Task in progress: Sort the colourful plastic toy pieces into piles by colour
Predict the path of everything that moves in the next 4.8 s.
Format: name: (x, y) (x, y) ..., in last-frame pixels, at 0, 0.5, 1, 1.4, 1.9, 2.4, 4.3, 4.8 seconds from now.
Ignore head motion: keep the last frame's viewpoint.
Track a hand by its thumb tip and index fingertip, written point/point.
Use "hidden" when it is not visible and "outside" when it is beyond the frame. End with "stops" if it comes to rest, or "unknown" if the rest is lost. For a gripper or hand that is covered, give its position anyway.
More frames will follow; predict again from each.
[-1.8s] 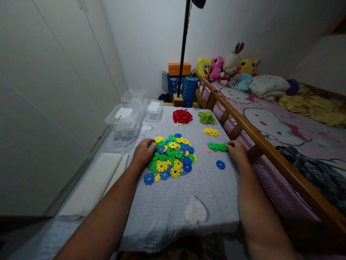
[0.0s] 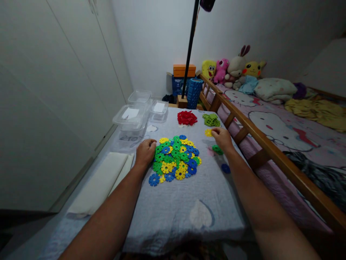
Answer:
yellow plastic flower disc: (209, 133) (218, 134) (219, 135) (221, 136) (221, 136) (221, 136) hidden hidden
yellow plastic flower disc: hidden hidden hidden (190, 144) (187, 144) (185, 144) (220, 136) (221, 136)
right hand: (212, 132)/(209, 132) (221, 135)/(219, 134) (222, 134)/(220, 132) (198, 142)/(196, 142) (187, 148)/(182, 142) (186, 150)/(183, 143) (223, 137)/(221, 135) (199, 141)/(196, 138)

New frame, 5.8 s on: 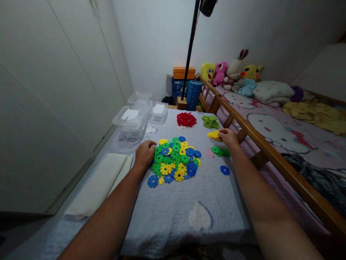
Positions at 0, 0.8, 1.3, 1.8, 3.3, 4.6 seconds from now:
blue plastic flower disc: (197, 154) (197, 154) (197, 154) (196, 153) (227, 165) (227, 170)

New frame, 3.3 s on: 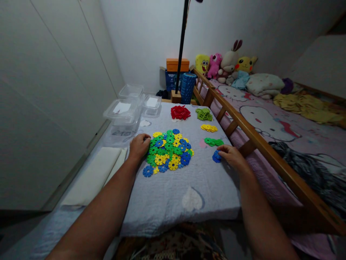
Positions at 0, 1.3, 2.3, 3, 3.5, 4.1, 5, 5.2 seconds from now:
blue plastic flower disc: (188, 146) (189, 147) (216, 156) (217, 158) (217, 158) (217, 158) hidden hidden
blue plastic flower disc: (183, 144) (183, 144) (183, 144) (183, 144) (183, 144) (185, 149) (212, 152) (222, 156)
right hand: (218, 152)/(216, 150) (187, 149)/(185, 146) (217, 155)/(215, 155) (212, 158)/(210, 153) (185, 151)/(180, 145) (184, 152)/(181, 151) (214, 149)/(212, 149) (223, 152)/(221, 152)

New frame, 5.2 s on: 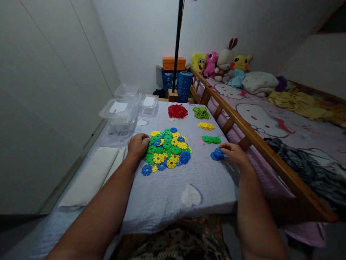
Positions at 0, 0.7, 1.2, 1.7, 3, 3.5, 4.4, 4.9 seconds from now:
blue plastic flower disc: (181, 139) (181, 139) (181, 139) (181, 140) (222, 155) (222, 155) (223, 157) hidden
blue plastic flower disc: (185, 156) (185, 156) (185, 156) (185, 156) (185, 156) (185, 156) (187, 155) (208, 151)
right hand: (220, 149)/(218, 149) (221, 147)/(218, 147) (184, 144)/(181, 139) (181, 143)/(179, 140) (223, 152)/(221, 153) (217, 159)/(214, 153) (188, 157)/(186, 153) (210, 148)/(208, 147)

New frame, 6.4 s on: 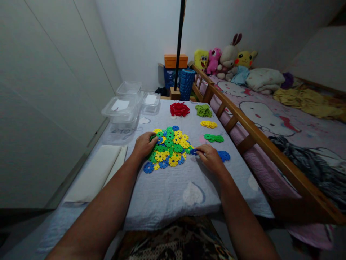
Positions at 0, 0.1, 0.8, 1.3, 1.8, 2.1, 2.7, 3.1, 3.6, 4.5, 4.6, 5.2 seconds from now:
blue plastic flower disc: (194, 152) (202, 150) (217, 153) (219, 155) hidden hidden hidden hidden hidden hidden hidden hidden
yellow plastic flower disc: hidden hidden (186, 145) (186, 145) (186, 144) (200, 132) (209, 124) (209, 123) (211, 124) hidden hidden hidden
yellow plastic flower disc: hidden hidden hidden hidden hidden (185, 138) (185, 138) (185, 138) (185, 137) (212, 123) stops
right hand: (197, 152)/(193, 152) (205, 149)/(201, 148) (216, 151)/(213, 150) (187, 149)/(184, 142) (189, 145)/(187, 146) (203, 129)/(200, 132) (211, 123)/(210, 123) (211, 123)/(210, 122) (186, 138)/(184, 135) (214, 123)/(215, 122) (218, 123)/(218, 121) (214, 124)/(214, 123)

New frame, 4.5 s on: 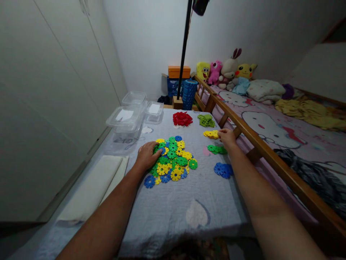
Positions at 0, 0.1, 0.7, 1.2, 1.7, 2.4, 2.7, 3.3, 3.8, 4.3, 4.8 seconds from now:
yellow plastic flower disc: (181, 144) (181, 144) (181, 144) (181, 144) (181, 144) (212, 131) (211, 132) (208, 134) stops
green plastic flower disc: (193, 165) (193, 165) (193, 165) (193, 165) (193, 165) (193, 165) (193, 165) (193, 165) (193, 164) (195, 161) (214, 149)
right hand: (218, 134)/(218, 132) (221, 134)/(221, 132) (217, 134)/(217, 133) (199, 138)/(196, 137) (183, 149)/(182, 146) (215, 131)/(214, 130) unknown

